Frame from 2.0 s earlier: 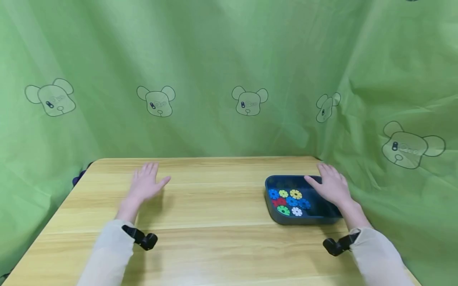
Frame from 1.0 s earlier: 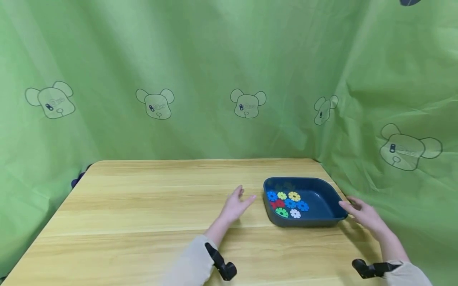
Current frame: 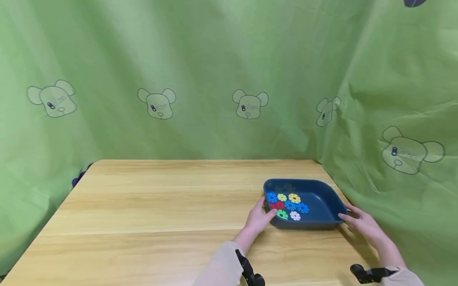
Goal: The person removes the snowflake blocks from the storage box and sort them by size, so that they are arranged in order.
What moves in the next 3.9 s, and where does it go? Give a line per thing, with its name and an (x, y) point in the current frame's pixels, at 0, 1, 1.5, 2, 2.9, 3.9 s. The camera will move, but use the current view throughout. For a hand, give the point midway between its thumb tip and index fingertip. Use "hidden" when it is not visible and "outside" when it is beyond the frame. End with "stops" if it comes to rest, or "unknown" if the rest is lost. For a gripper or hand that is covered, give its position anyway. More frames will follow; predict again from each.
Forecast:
dark blue storage box: (304, 204) (275, 203) (258, 205) (237, 207) (192, 212) (176, 211)
left hand: (281, 201) (250, 198) (233, 200) (212, 205) (166, 209) (150, 207)
right hand: (351, 208) (318, 204) (300, 204) (281, 206) (241, 209) (225, 209)

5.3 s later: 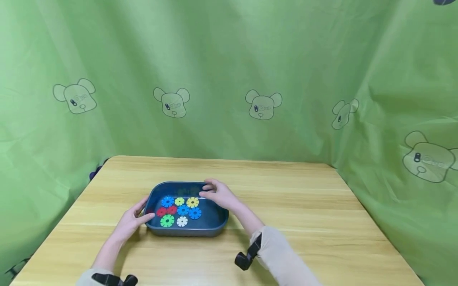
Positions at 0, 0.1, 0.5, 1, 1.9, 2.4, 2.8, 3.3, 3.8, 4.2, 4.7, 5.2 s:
large blue snowflake block: (195, 213) (195, 213) (195, 213) (195, 213) (195, 214) (198, 214) (201, 201) (223, 183) (246, 197) (243, 205) stops
right hand: (214, 185) (210, 187) (206, 192) (206, 201) (207, 211) (210, 208) (212, 197) (236, 181) (259, 194) (257, 202) stops

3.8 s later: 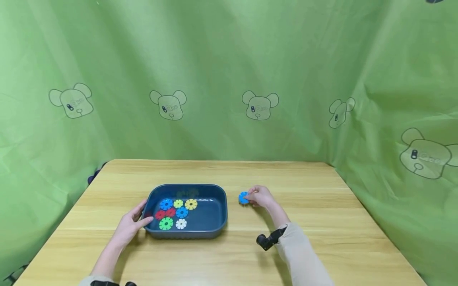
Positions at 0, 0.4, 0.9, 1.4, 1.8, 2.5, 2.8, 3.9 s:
large blue snowflake block: (244, 198) (241, 206) stops
right hand: (257, 194) (256, 202) (255, 203) (255, 203) (257, 201) (246, 182) (227, 179) (202, 197)

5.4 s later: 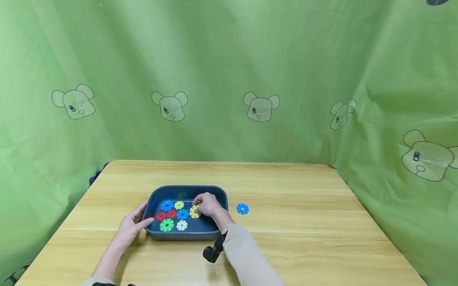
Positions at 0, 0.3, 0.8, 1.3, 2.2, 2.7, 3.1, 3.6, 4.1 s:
large yellow snowflake block: (195, 211) (195, 210) (205, 194) (240, 189) (257, 208) stops
right hand: (206, 207) (207, 204) (216, 189) (252, 184) (269, 204) (268, 204) (268, 205) (270, 201) (259, 183)

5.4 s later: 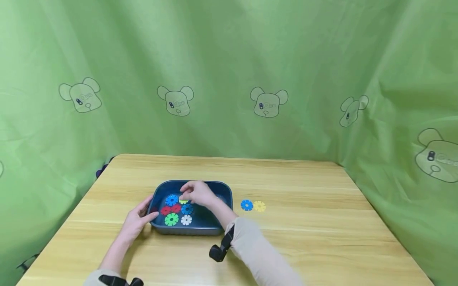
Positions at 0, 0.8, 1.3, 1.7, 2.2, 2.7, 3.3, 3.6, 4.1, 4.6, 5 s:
large green snowflake block: (172, 219) (171, 219) (172, 219) (174, 217) (179, 206) (200, 190) (240, 183) (258, 189) (273, 203) stops
right hand: (193, 194) (184, 214) (184, 218) (188, 214) (193, 202) (214, 186) (254, 181) (272, 188) (285, 200) stops

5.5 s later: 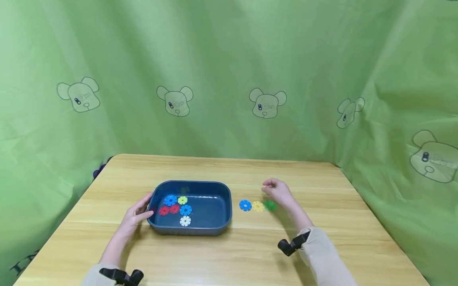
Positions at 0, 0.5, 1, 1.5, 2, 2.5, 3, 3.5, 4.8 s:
large blue snowflake block: (171, 200) (171, 200) (171, 200) (171, 200) (171, 200) (170, 201) (173, 205) (175, 205) (226, 187)
right hand: (274, 186) (254, 180) (222, 176) (190, 187) (181, 192) (180, 198) (184, 202) (187, 200) (239, 183)

